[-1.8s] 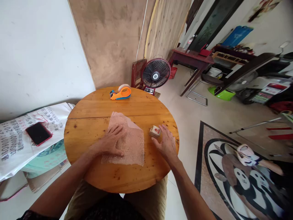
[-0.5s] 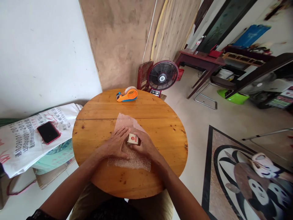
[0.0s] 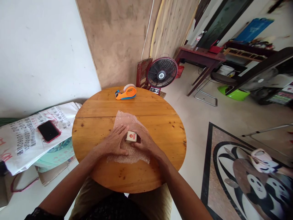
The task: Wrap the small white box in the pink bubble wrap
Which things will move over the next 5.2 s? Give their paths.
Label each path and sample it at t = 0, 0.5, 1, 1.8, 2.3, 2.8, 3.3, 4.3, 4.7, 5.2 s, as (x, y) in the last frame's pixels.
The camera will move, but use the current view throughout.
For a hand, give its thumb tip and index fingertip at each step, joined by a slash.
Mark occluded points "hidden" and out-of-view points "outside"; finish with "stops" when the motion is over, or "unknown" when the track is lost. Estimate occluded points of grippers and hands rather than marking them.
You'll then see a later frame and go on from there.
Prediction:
pink bubble wrap sheet: (128, 140) (129, 141) (130, 131) (131, 128) (131, 130) (129, 131) (126, 130) (131, 129) (133, 127) (136, 134)
left hand: (128, 154)/(128, 127) (121, 161)/(128, 155) (123, 145)/(126, 148) (130, 135)/(130, 132) (128, 136)/(129, 137) (128, 135)/(130, 135) (115, 135)/(111, 132) (128, 135)/(127, 137) (127, 139)/(130, 143) (129, 140)/(131, 143)
right hand: (132, 143)/(129, 131) (133, 142)/(129, 132) (138, 134)/(134, 128) (138, 133)/(139, 135) (137, 136)/(138, 139) (137, 136)/(135, 134) (131, 141)/(128, 139) (130, 140)/(129, 136) (131, 139)/(130, 134) (146, 141)/(148, 134)

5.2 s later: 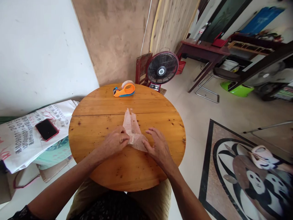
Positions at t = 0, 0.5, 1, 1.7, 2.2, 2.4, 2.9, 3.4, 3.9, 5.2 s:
pink bubble wrap sheet: (134, 133) (133, 132) (133, 131) (131, 130) stops
left hand: (127, 138)/(129, 142) (126, 139)/(130, 141) (127, 139)/(130, 141) (127, 139)/(130, 143) (127, 139)/(132, 141) (127, 140)/(131, 140) (127, 136)/(128, 138) (127, 136)/(129, 135) (128, 138)/(129, 131) (129, 137)/(134, 137)
right hand: (144, 140)/(145, 132) (141, 139)/(145, 132) (141, 138)/(141, 132) (134, 131)/(136, 126) (133, 140)/(132, 129) (132, 142)/(131, 130) (133, 143)/(132, 129) (135, 132)/(130, 130) (138, 128)/(135, 125) (133, 121)/(134, 120)

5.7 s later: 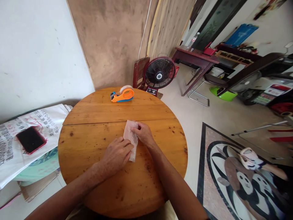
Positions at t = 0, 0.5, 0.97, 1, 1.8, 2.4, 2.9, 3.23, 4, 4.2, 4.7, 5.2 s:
small white box with red logo: hidden hidden hidden hidden (131, 156) (131, 153) (130, 151) stops
pink bubble wrap sheet: (131, 139) (130, 146) (129, 158) (129, 158) (131, 151) (131, 150) (130, 150) stops
left hand: (130, 150)/(133, 150) (126, 148)/(125, 140) (126, 152)/(129, 149) (125, 152)/(129, 150) (128, 150)/(128, 148) (128, 145)/(130, 144) (129, 147)/(132, 143) (128, 145)/(129, 136) (127, 145)/(129, 137) (127, 144)/(129, 138) (128, 144)/(130, 140) (127, 145)/(130, 140)
right hand: (132, 129)/(135, 130) (134, 144)/(133, 146) (134, 160)/(129, 159) (135, 160)/(129, 159) (134, 149)/(131, 149) (130, 153)/(128, 143) (129, 149)/(129, 141) (130, 148)/(131, 137) (130, 146)/(129, 138) (130, 146)/(128, 139) stops

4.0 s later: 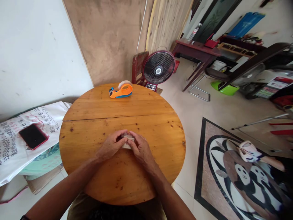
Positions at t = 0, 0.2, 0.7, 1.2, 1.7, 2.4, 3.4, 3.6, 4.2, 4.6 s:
right hand: (129, 140)/(128, 132) (129, 140)/(127, 133) (129, 140)/(127, 135) (129, 140)/(127, 135) (130, 139)/(127, 135) (131, 138)/(126, 136) (132, 146)/(127, 140) (135, 146)/(131, 139) (129, 150)/(127, 139) (129, 151)/(127, 139)

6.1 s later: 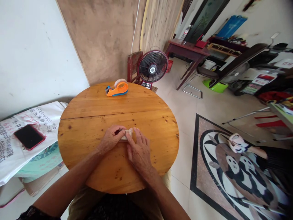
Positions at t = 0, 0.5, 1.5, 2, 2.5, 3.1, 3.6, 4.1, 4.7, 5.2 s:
left hand: (124, 131)/(126, 130) (124, 131)/(126, 130) (123, 132)/(127, 127) (123, 132)/(128, 129) (120, 130)/(124, 125) (115, 126)/(117, 123) (117, 145)/(121, 137) (122, 139)/(122, 131) (122, 139)/(123, 132) (123, 139)/(124, 132)
right hand: (130, 144)/(127, 132) (130, 144)/(127, 132) (131, 143)/(126, 130) (138, 149)/(135, 137) (141, 155)/(139, 144) (145, 162)/(143, 153) (139, 161)/(136, 153) (135, 129)/(133, 122) (126, 120)/(124, 121) (126, 125)/(124, 128)

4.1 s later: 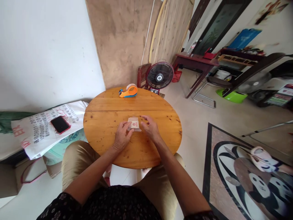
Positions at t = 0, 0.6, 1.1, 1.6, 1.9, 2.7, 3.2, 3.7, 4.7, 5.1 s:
right hand: (142, 122)/(140, 117) (135, 115)/(133, 116) (135, 118)/(133, 120) (137, 124)/(132, 125) (138, 128)/(134, 125) (139, 128)/(137, 124) (139, 129)/(136, 123) stops

